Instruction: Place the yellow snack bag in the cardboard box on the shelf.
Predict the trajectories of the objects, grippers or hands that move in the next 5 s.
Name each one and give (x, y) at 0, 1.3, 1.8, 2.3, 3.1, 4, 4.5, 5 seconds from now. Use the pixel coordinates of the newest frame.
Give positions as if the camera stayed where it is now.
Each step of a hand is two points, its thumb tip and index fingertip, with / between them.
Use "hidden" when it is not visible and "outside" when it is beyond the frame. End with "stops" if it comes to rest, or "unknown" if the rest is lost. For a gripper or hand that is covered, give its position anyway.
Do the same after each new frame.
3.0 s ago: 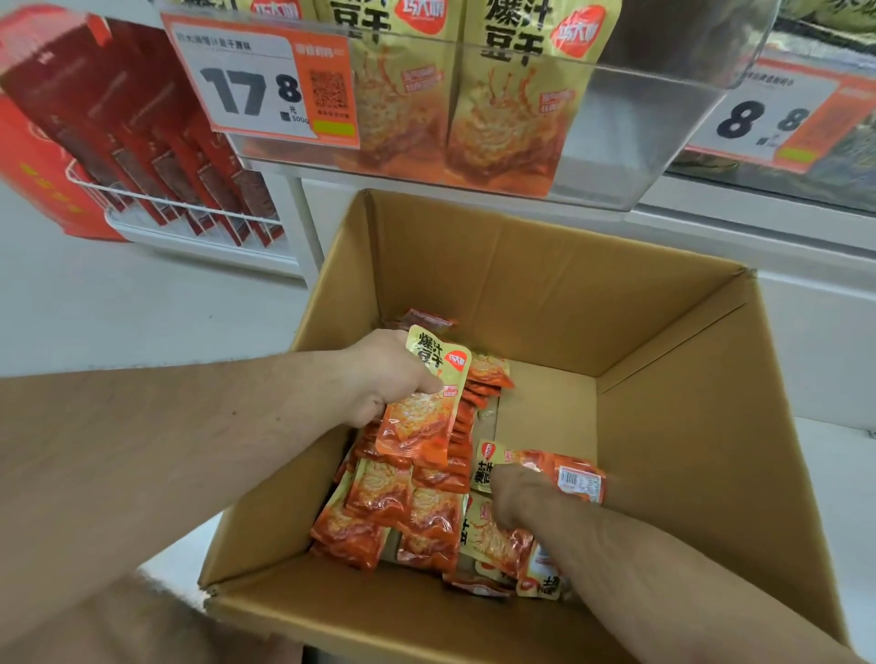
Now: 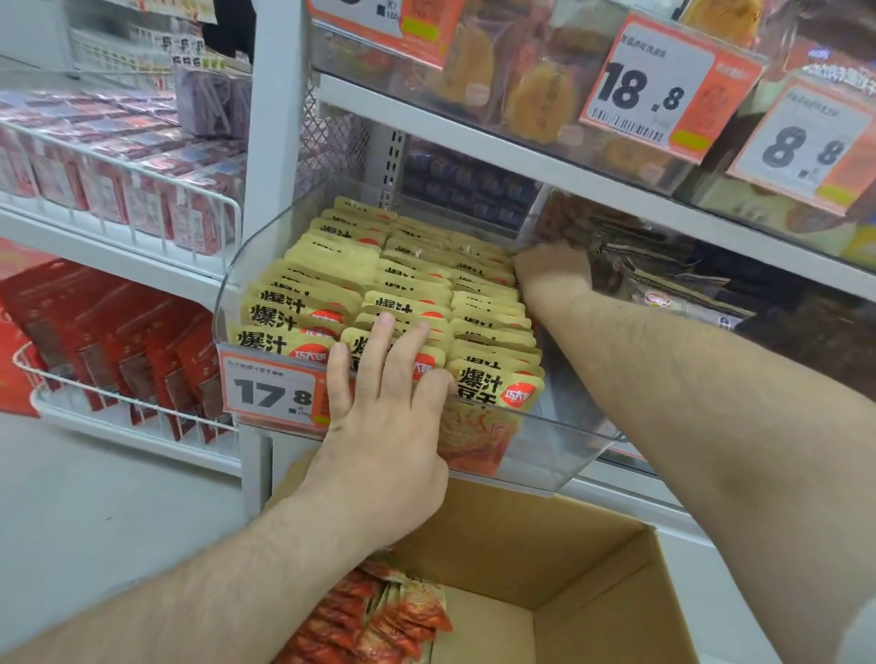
yellow and orange snack bag: outside outside outside outside outside outside outside (565, 620)
left hand: (418, 457)/(446, 400) (456, 613)/(467, 572) unknown
right hand: (525, 279)/(525, 273) (493, 529)/(484, 527) outside outside outside outside outside/(537, 522) (570, 622)/(601, 605)

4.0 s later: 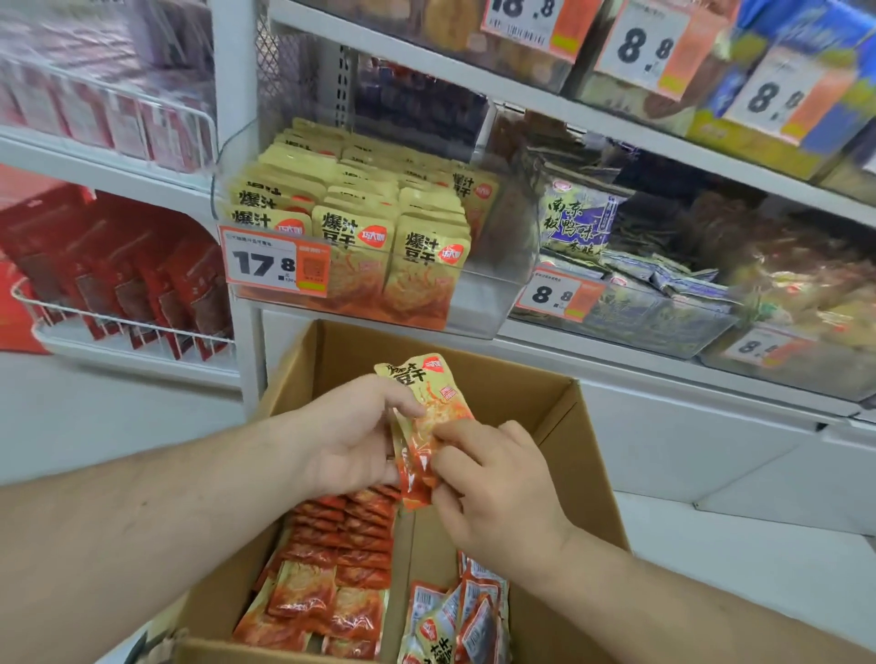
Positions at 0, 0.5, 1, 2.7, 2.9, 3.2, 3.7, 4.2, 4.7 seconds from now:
yellow and orange snack bag: (435, 418) (450, 419) (482, 382) hidden hidden (470, 198) (477, 210) stops
yellow and orange snack bag: hidden hidden hidden hidden hidden hidden (483, 557) (477, 578) (398, 485)
left hand: (427, 428)/(457, 415) (443, 441)/(461, 385) (481, 387)/(479, 322) (405, 318)/(405, 293) (408, 310)/(410, 286) (416, 306)/(421, 260) (427, 439)/(441, 402) (423, 490)/(427, 478) (391, 493)/(384, 485)
right hand: (442, 464)/(442, 469) (444, 416)/(464, 331) (482, 376)/(501, 363) unknown

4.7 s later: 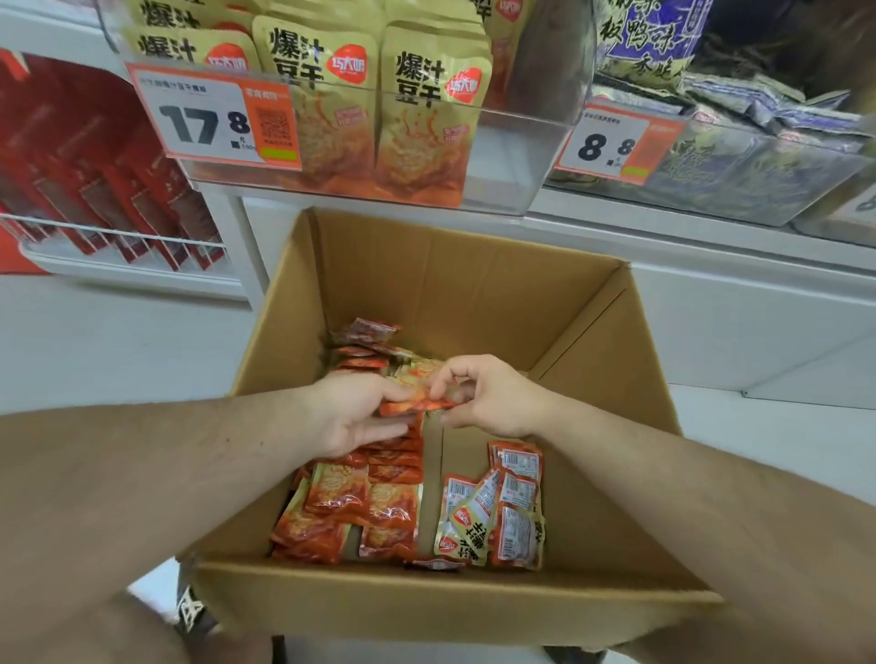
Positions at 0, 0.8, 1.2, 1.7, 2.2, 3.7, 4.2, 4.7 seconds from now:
yellow and orange snack bag: (416, 394) (397, 388) (457, 356) (448, 317) hidden hidden hidden hidden
yellow and orange snack bag: (515, 463) (496, 442) (475, 294) (451, 270) (501, 279) (492, 25) (499, 33) (504, 40)
left hand: (412, 400)/(405, 392) (395, 401)/(408, 377) (459, 318)/(487, 285) (465, 249)/(470, 248) (498, 313)/(516, 233) (372, 185)/(411, 116) (376, 196)/(411, 147) (422, 195)/(456, 134)
right hand: (440, 426)/(434, 402) (519, 433)/(517, 427) (541, 349)/(522, 330) (510, 302)/(509, 323) (482, 318)/(497, 205) (499, 22)/outside unknown

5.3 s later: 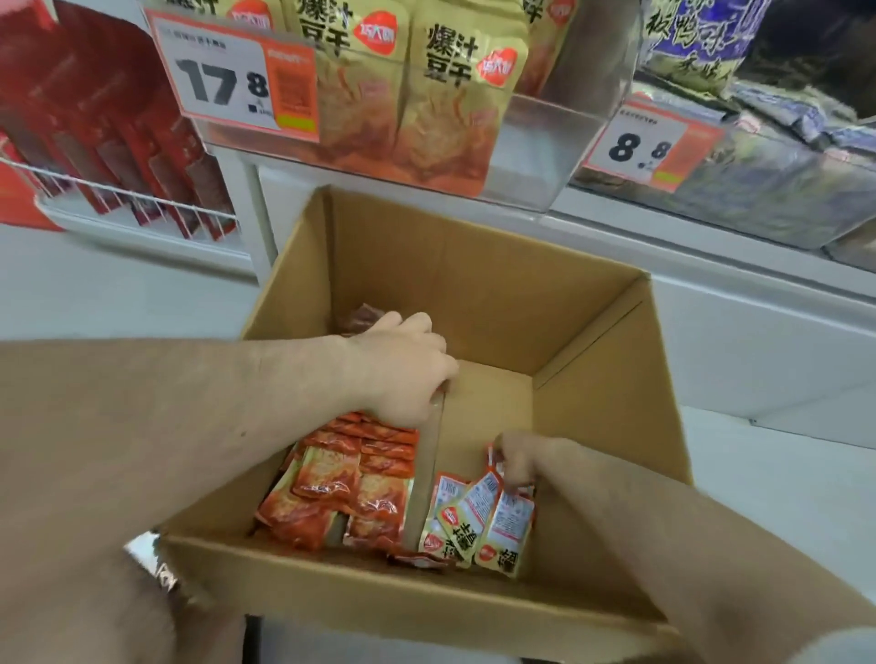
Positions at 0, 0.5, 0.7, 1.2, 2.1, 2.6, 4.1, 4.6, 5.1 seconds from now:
yellow and orange snack bag: (509, 472) (511, 473) (411, 385) (388, 381) (428, 325) (479, 259) hidden hidden hidden
yellow and orange snack bag: (471, 515) (471, 515) (471, 515) (465, 491) (505, 259) (494, 209) outside outside (531, 13)
left hand: (430, 392)/(449, 379) (416, 399)/(418, 400) (415, 358)/(392, 422) (374, 383)/(389, 360) (410, 322)/(442, 301) (462, 225)/(513, 210) (454, 101)/(473, 40) (418, 147)/(442, 123) (413, 163)/(428, 151)
right hand: (503, 483)/(507, 471) (512, 456)/(505, 455) (434, 404)/(445, 400) (463, 462)/(467, 435) (532, 305)/(509, 305) (539, 296)/(518, 266) outside unknown

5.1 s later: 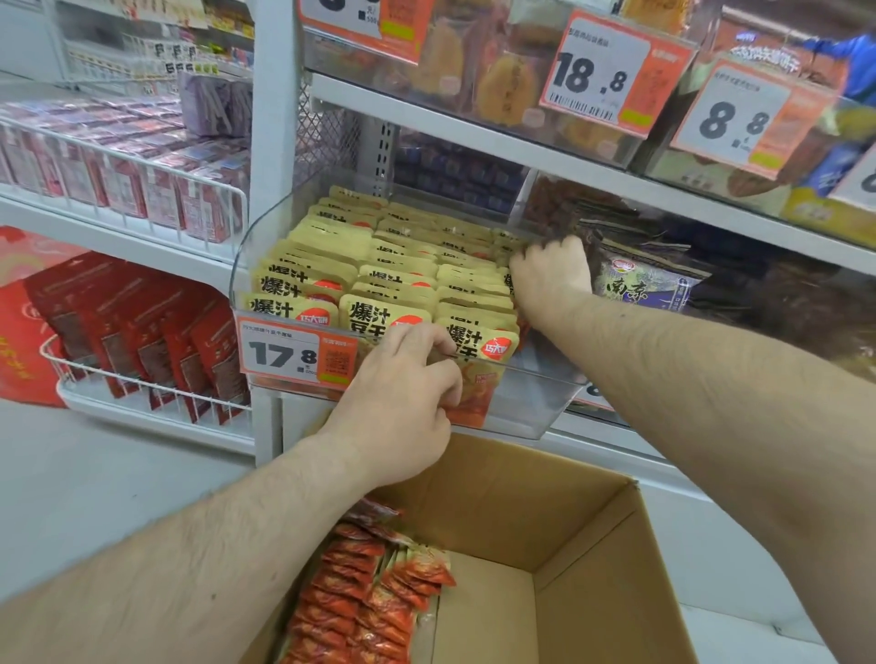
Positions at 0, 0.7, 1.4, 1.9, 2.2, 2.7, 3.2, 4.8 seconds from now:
yellow and orange snack bag: (515, 288) (517, 292) (522, 304) stops
yellow and orange snack bag: outside outside outside outside (466, 634) (483, 663) (462, 609) hidden
yellow and orange snack bag: hidden hidden hidden hidden outside outside outside (515, 552)
left hand: (429, 413)/(443, 409) (445, 405)/(463, 392) (424, 584)/(467, 582) (418, 611)/(437, 586) (440, 563)/(421, 636) (432, 601)/(444, 579) (383, 601)/(411, 571) (519, 549)/(550, 500)
right hand: (529, 270)/(528, 259) (536, 289)/(539, 248) (485, 658)/(473, 641) outside (452, 593)/(465, 597) (492, 641)/(493, 624) outside/(514, 658) (519, 547)/(521, 486)

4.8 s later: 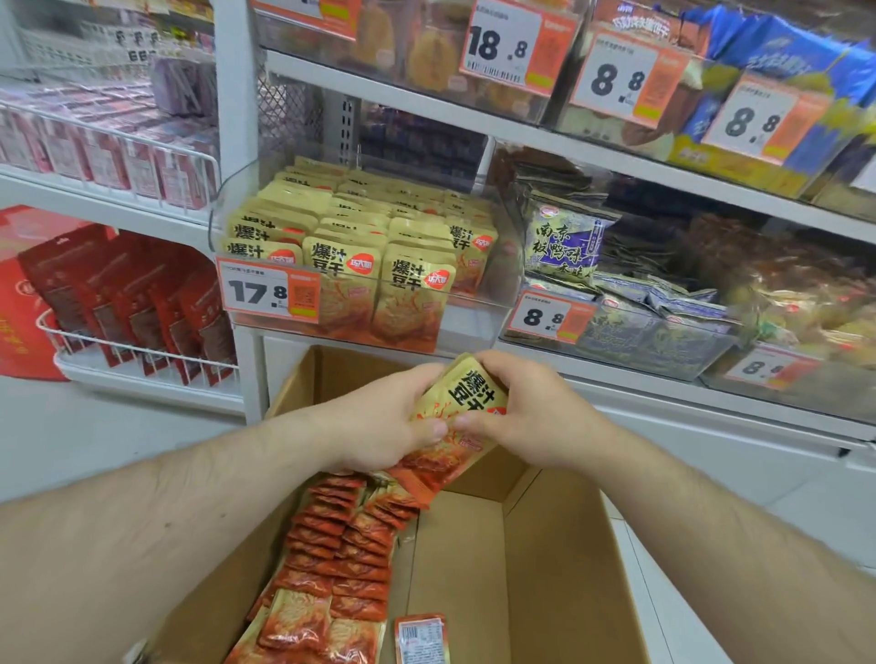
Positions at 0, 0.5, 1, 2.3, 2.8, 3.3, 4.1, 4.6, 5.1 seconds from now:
yellow and orange snack bag: (449, 427) (504, 265) (476, 253) (466, 253) (472, 267) stops
yellow and orange snack bag: (422, 641) (422, 641) (422, 641) (422, 641) (422, 641) (422, 641) (344, 491) (351, 493) (402, 462)
yellow and orange snack bag: outside outside outside outside outside outside outside (415, 633) (442, 428)
left hand: (450, 421)/(474, 384) (431, 318)/(427, 274) (411, 328)/(423, 285) (417, 341)/(437, 309) unknown
right hand: (449, 419)/(452, 378) (509, 253)/(535, 244) (466, 235)/(479, 223) (491, 236)/(485, 228) (429, 571)/(423, 560) (441, 620)/(435, 609) (378, 595)/(374, 573) (419, 625)/(426, 619) (474, 467)/(471, 441)

